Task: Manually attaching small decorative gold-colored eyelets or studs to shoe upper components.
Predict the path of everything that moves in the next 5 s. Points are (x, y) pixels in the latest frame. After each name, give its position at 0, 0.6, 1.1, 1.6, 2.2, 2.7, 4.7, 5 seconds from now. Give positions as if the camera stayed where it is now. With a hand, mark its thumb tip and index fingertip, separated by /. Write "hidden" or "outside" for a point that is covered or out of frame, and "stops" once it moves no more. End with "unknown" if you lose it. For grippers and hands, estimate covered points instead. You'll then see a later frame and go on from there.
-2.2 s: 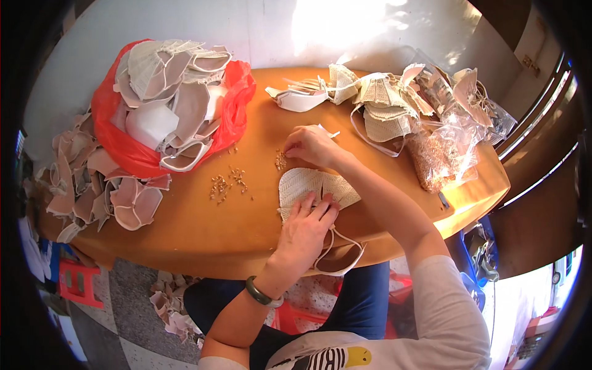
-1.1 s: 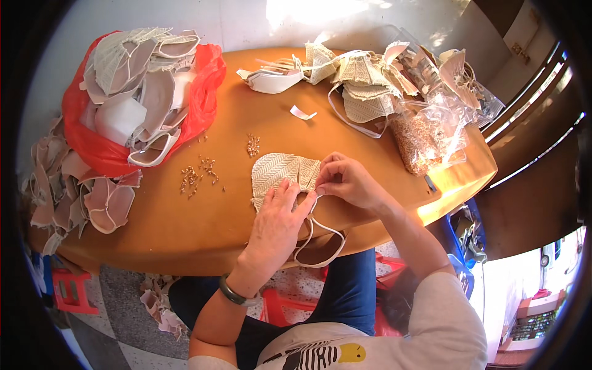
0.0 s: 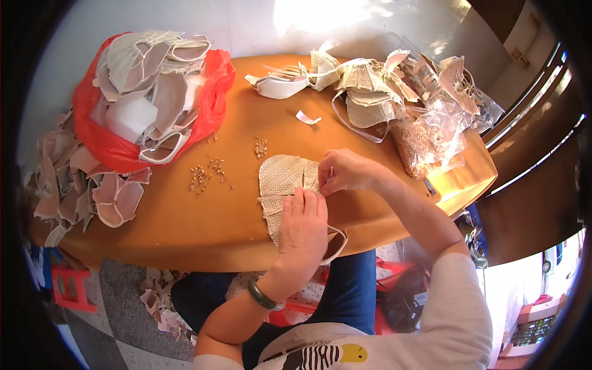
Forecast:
cream woven shoe upper with strap: (296, 185) (297, 186) (297, 186) (297, 186) (298, 186) (298, 185) (309, 182) (310, 181)
right hand: (325, 191)/(324, 185) (270, 146)/(268, 144) (305, 162)/(306, 161) (321, 186)/(320, 182) (320, 185)/(319, 181) (315, 177)/(311, 173) (325, 182)/(322, 175) (281, 143)/(277, 138)

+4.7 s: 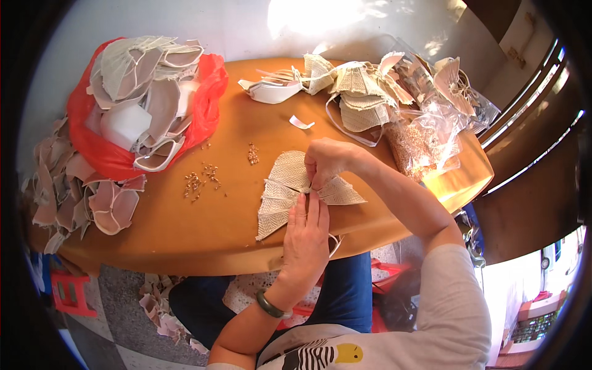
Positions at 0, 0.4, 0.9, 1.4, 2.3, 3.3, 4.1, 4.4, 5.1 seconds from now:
right hand: (318, 187)/(315, 179) (274, 148)/(269, 143) (287, 152)/(285, 149) (308, 179)/(309, 174) (308, 184)/(307, 181) (310, 188)/(306, 183) (288, 158)/(283, 155) (262, 150)/(257, 146) (300, 193)/(296, 191)

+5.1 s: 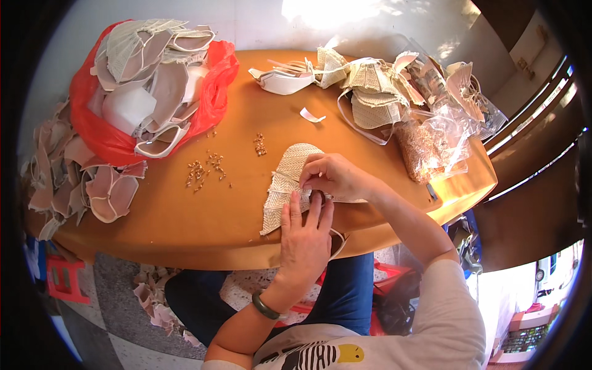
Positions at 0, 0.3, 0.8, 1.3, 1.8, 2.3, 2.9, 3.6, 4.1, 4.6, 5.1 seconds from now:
small gold stud: hidden hidden hidden hidden hidden hidden (287, 180) (302, 187) hidden hidden hidden
left hand: (324, 233)/(329, 200) (326, 234)/(330, 201) (320, 236)/(328, 208) (317, 240)/(321, 213) (313, 243)/(320, 212) stops
right hand: (308, 188)/(304, 186) (308, 189)/(305, 186) (305, 186)/(303, 181) (306, 185)/(304, 184) (305, 190)/(305, 179) (279, 146)/(275, 142) (291, 177)/(285, 174) (308, 189)/(303, 185) (306, 191)/(302, 184) (305, 191)/(307, 175) (268, 134)/(267, 131)

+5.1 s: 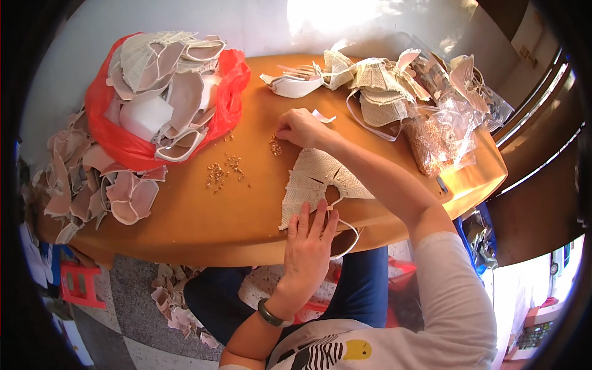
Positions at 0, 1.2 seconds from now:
right hand: (281, 136)/(281, 134) (316, 195)/(315, 191)

